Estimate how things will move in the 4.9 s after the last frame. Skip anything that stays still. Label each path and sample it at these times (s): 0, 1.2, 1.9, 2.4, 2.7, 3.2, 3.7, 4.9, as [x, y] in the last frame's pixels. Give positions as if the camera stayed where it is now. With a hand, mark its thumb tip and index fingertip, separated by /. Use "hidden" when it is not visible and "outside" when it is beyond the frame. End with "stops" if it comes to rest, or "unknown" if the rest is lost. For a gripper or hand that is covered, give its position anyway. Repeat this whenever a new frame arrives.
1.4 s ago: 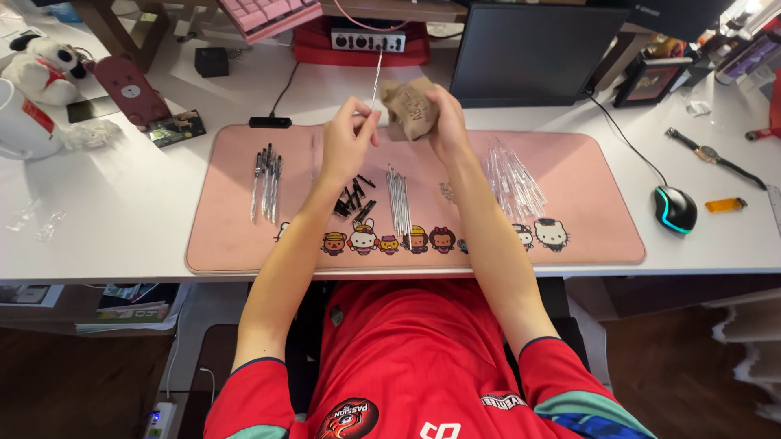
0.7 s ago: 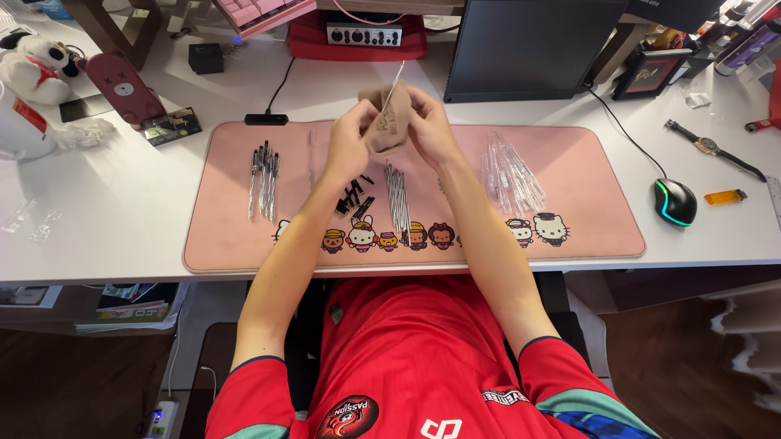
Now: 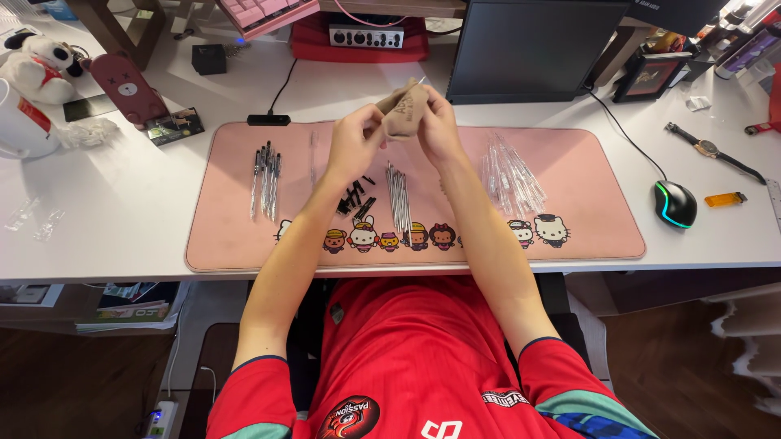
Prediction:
brown cloth with printed text: [404, 111] [405, 109] [407, 107] [401, 113] [404, 110] [407, 116] [396, 130] [396, 128]
white pen refill: [408, 95] [406, 97] [379, 106] [370, 103] [352, 94] [371, 87] [398, 103] [399, 96]
left hand: [391, 124]/[390, 130] [387, 124]/[389, 128] [383, 109]/[386, 99] [380, 100]/[383, 92] [350, 87]/[360, 91] [366, 96]/[373, 90] [393, 112]/[389, 114] [392, 119]/[392, 116]
right hand: [410, 93]/[404, 91] [408, 91]/[404, 87] [420, 90]/[415, 86] [409, 93]/[404, 92] [413, 91]/[407, 91] [414, 95]/[410, 94] [393, 111]/[391, 104] [392, 108]/[389, 104]

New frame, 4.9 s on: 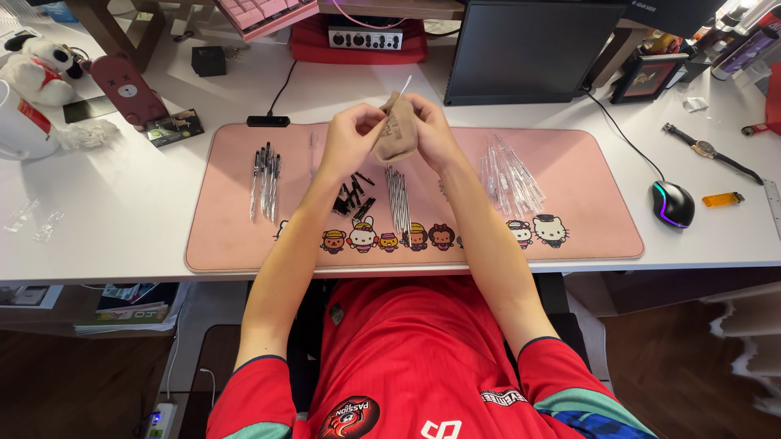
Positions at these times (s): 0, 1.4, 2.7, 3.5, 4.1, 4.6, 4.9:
brown cloth with printed text: [395, 129] [397, 123] [400, 124] [394, 132] [397, 126] [414, 105] [404, 95]
white pen refill: [398, 98] [402, 96] [405, 97] [395, 97] [401, 98] [393, 102] [365, 85]
left hand: [391, 120]/[391, 117] [394, 123]/[394, 124] [391, 123]/[392, 124] [386, 117]/[387, 118] [388, 121]/[390, 121] [384, 119]/[385, 122] [360, 99]/[363, 106]
right hand: [391, 109]/[388, 105] [397, 102]/[391, 100] [398, 105]/[394, 100] [386, 116]/[381, 108] [398, 107]/[392, 106] [428, 89]/[423, 83] [428, 93]/[428, 88]

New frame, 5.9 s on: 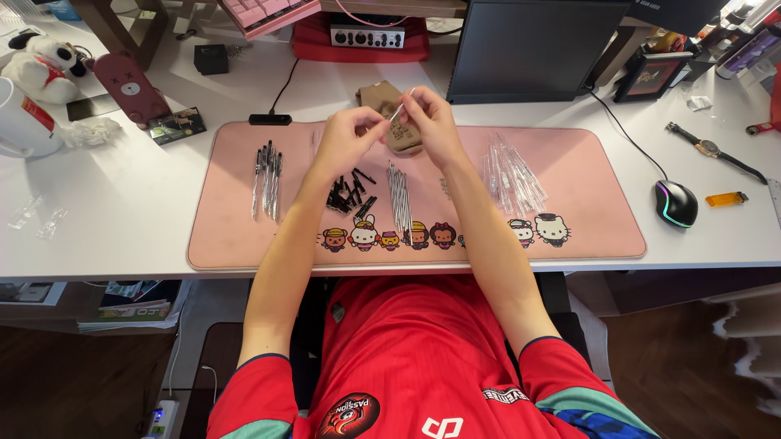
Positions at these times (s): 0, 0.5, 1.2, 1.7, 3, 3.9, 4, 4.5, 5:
white pen refill: [395, 113] [411, 105] [418, 105] [420, 98] [405, 108] [372, 134] [372, 134] hidden hidden
clear pen barrel: hidden hidden [354, 125] [372, 151] [369, 150] [369, 140] [369, 140] [334, 111] hidden
left hand: [388, 125]/[390, 130] [322, 129]/[307, 132] [361, 114]/[363, 114] [381, 136]/[382, 147] [380, 135]/[383, 146] [374, 126]/[382, 131] [374, 125]/[381, 131] [348, 113]/[342, 114] [310, 138]/[303, 143]
right hand: [405, 96]/[399, 103] [428, 87]/[421, 82] [430, 86]/[432, 75] [441, 81]/[445, 72] [424, 88]/[425, 78] [390, 102]/[385, 103] [391, 101]/[383, 102] [369, 131]/[367, 114] [365, 175]/[370, 169]

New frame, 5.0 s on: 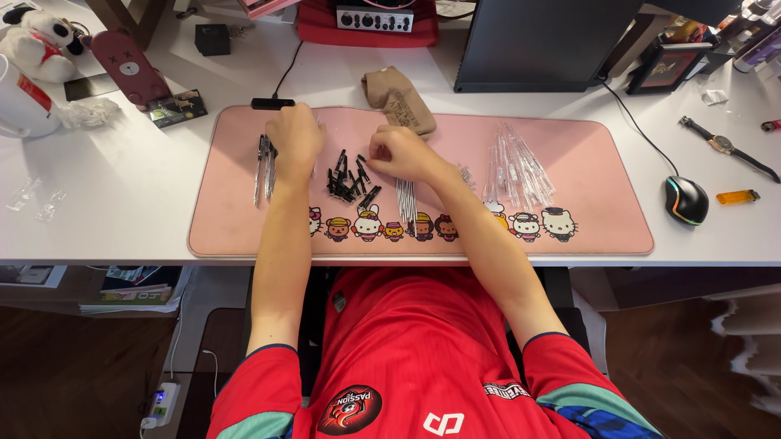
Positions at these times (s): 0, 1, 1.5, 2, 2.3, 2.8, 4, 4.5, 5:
black pen cap: [365, 161] [365, 159] [367, 134] [377, 109] [377, 102] [367, 95] [387, 93] [389, 101] [390, 109]
left hand: [315, 125]/[307, 130] [325, 122]/[309, 129] [364, 97]/[361, 102] [380, 117]/[380, 105] [372, 95]/[373, 88] [358, 86]/[364, 81] [384, 94]/[383, 89] [389, 102]/[390, 96] [390, 99]/[393, 115]
right hand: [370, 165]/[375, 158] [368, 162]/[376, 155] [373, 136]/[373, 129] [384, 109]/[384, 106] [388, 102]/[384, 105] [397, 142]/[405, 114] [410, 85]/[395, 87] [388, 102]/[387, 101] [401, 93]/[399, 99]

